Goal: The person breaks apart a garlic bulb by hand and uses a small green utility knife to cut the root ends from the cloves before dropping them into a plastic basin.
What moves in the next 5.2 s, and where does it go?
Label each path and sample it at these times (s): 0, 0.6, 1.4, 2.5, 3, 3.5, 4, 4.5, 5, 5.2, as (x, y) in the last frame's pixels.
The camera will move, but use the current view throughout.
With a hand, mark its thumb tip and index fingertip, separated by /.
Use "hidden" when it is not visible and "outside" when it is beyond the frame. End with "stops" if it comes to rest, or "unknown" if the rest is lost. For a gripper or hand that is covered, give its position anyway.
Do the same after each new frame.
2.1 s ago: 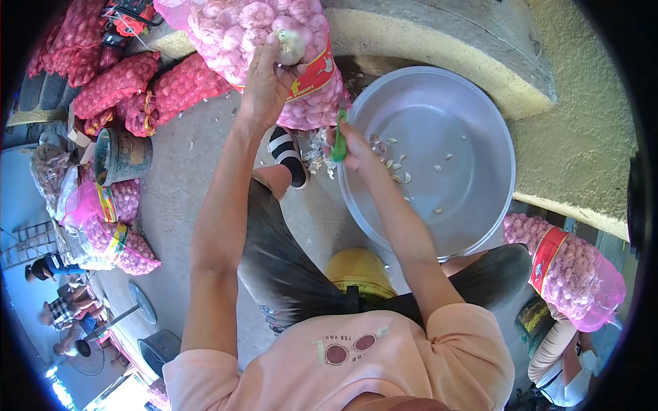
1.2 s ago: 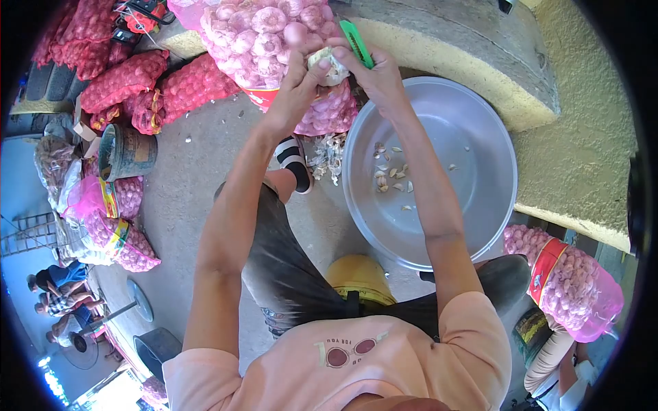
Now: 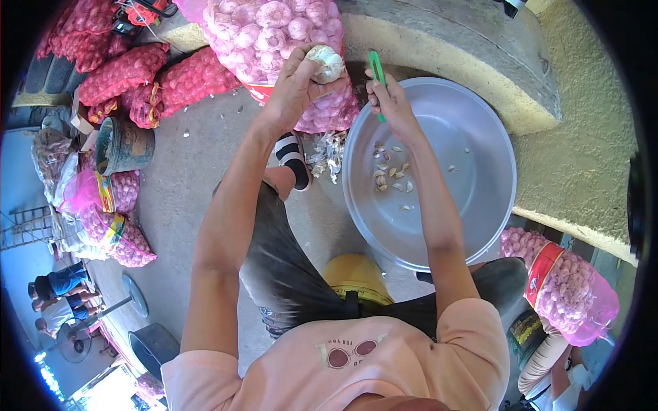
white garlic bulb: (325, 65) (328, 66) (321, 69) (305, 78) (305, 77) (297, 76) (299, 68) (304, 73) (318, 63) (314, 61)
green utility knife: (378, 78) (346, 59) (364, 53) (364, 73) (347, 59) (341, 64) (346, 118) (379, 115) (345, 66) (336, 61)
left hand: (318, 60)/(326, 46) (330, 67)/(327, 63) (329, 55)/(332, 51) (312, 57)/(313, 62) (322, 72)/(320, 64) (311, 69)/(310, 64) (306, 56)/(304, 54) (295, 51)/(310, 58) (306, 50)/(314, 54) (304, 53)/(312, 54)
right hand: (375, 79)/(367, 79) (337, 70)/(341, 70) (348, 55)/(335, 59) (344, 76)/(343, 76) (335, 60)/(327, 70) (323, 71)/(318, 71) (340, 126)/(340, 128) (369, 107)/(358, 111) (323, 73)/(329, 71) (322, 66)/(323, 61)

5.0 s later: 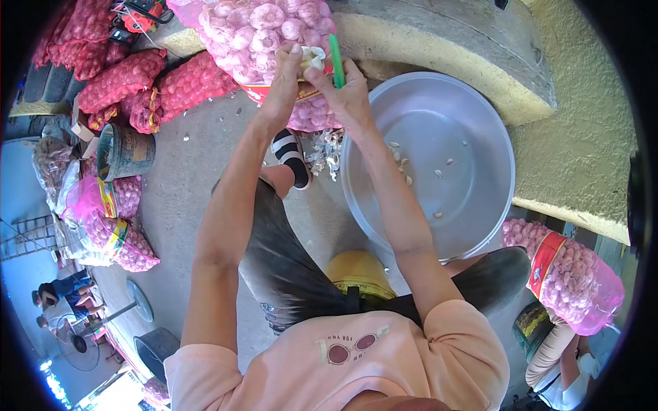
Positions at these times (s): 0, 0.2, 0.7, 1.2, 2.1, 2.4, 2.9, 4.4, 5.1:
white garlic bulb: (311, 61) (306, 59) (302, 65) (293, 63) (290, 74) (287, 82) (290, 82) (298, 77) (289, 77)
green utility knife: (336, 62) (328, 57) (320, 56) (343, 55) (331, 57) (324, 55) (325, 56) (335, 76) (334, 94)
left hand: (298, 48)/(306, 52) (296, 51)/(305, 53) (309, 63)/(298, 61) (287, 48)/(299, 53) (308, 63)/(305, 61) (297, 59)/(302, 65) (308, 64)/(310, 64) (313, 81)/(310, 59) (287, 58)/(297, 57)
right hand: (315, 69)/(321, 68) (314, 62)/(315, 58) (314, 69)/(313, 66) (333, 58)/(319, 67) (313, 71)/(314, 67) (312, 71)/(310, 68) (311, 72)/(308, 65) (319, 66)/(317, 76) (320, 89)/(324, 95)

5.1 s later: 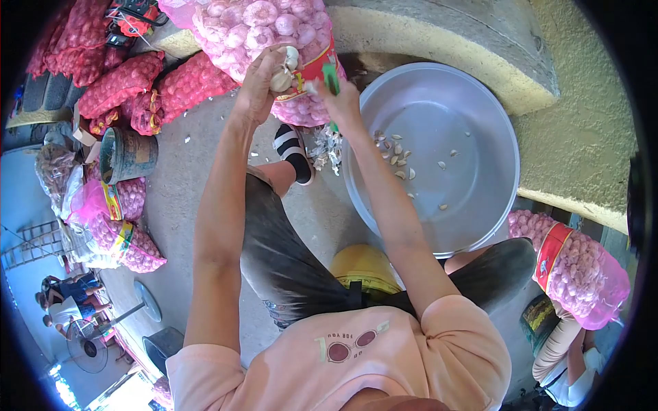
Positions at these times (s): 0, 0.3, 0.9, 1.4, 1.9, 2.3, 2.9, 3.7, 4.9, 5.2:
green utility knife: (331, 87) (335, 121) (328, 74) (339, 78) (339, 74) (333, 81) (335, 66) (329, 69) (339, 57) (337, 51)
left hand: (280, 53)/(290, 52) (283, 51)/(294, 52) (295, 53)/(295, 56) (294, 52)/(296, 55) (304, 61)/(304, 60) (311, 60)/(307, 55) (295, 52)/(301, 51) (297, 54)/(298, 47) stops
right hand: (317, 83)/(321, 89) (333, 128)/(339, 129) (305, 65)/(306, 61) (319, 63)/(313, 58) (315, 65)/(314, 58) (330, 56)/(326, 56) (309, 62)/(310, 57) (326, 51)/(309, 49) (339, 62)/(326, 54) (341, 61)/(327, 49)

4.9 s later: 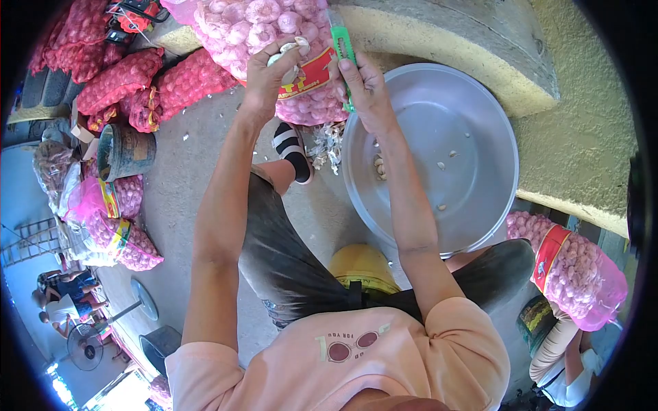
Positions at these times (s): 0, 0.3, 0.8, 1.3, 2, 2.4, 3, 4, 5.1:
white garlic bulb: (285, 65) (287, 65) (289, 65) (290, 65) (289, 65) (288, 65) (289, 68) (276, 74) (272, 83)
green utility knife: (343, 55) (341, 50) (325, 53) (330, 59) (328, 57) (328, 57) (329, 58) (317, 52) (311, 57)
left hand: (301, 51)/(303, 43) (305, 51)/(307, 46) (306, 54)/(309, 44) (305, 57)/(309, 46) (304, 56)/(308, 47) (305, 55)/(309, 47) (307, 58)/(311, 49) (285, 51)/(286, 48) (274, 56)/(279, 55)
right hand: (344, 61)/(330, 52) (346, 60)/(332, 47) (327, 60)/(321, 41) (326, 63)/(317, 43) (325, 61)/(314, 45) (325, 62)/(314, 45) (331, 62)/(320, 51) (301, 55)/(305, 60) (290, 61)/(295, 56)

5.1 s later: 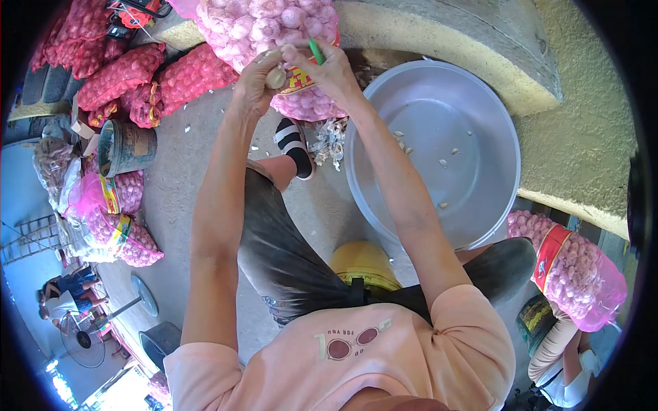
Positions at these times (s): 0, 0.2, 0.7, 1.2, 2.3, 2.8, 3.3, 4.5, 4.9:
white garlic bulb: (276, 77) (284, 80) (294, 88) (316, 117) (325, 127) (325, 128) (324, 130) (310, 128) (313, 129)
green utility knife: (316, 51) (343, 81) (378, 126) (354, 108) (352, 109) (349, 101) (341, 99) (336, 112) (337, 105)
left hand: (278, 50)/(283, 49) (294, 54)/(299, 60) (312, 84)/(310, 84) (330, 116)/(326, 109) (323, 104)/(329, 107) (322, 106)/(326, 106) (324, 109)/(325, 104) (297, 110)/(303, 109) (303, 110)/(308, 108)
right hand: (294, 55)/(299, 50) (323, 66)/(319, 67) (366, 114)/(364, 115) (332, 108)/(333, 108) (337, 94)/(334, 102) (327, 102)/(330, 103) (332, 101)/(336, 104) (331, 114)/(338, 117) (322, 102)/(329, 101)

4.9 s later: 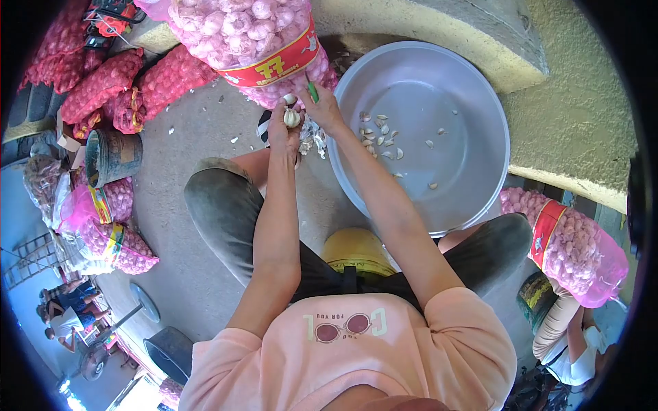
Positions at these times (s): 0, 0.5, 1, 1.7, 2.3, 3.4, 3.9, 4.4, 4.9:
white garlic bulb: (292, 118) (294, 114) (297, 103) (311, 88) (312, 81) (273, 92) (256, 81) (275, 74) (296, 92)
green utility knife: (313, 91) (356, 101) (362, 76) outside outside stops
left hand: (281, 100)/(286, 97) (282, 100)/(287, 99) (292, 97)/(297, 95) (300, 84)/(310, 78) (308, 83)/(313, 73) (273, 67)/(279, 89) (258, 59)/(267, 75) (283, 76)/(288, 65) (305, 92)/(303, 83)
right hand: (299, 90)/(306, 88) (342, 100)/(347, 100) (363, 64)/(354, 67) outside outside (293, 91)/(280, 97) (288, 99)/(279, 104) (304, 133)/(305, 139) (364, 126)/(362, 123)

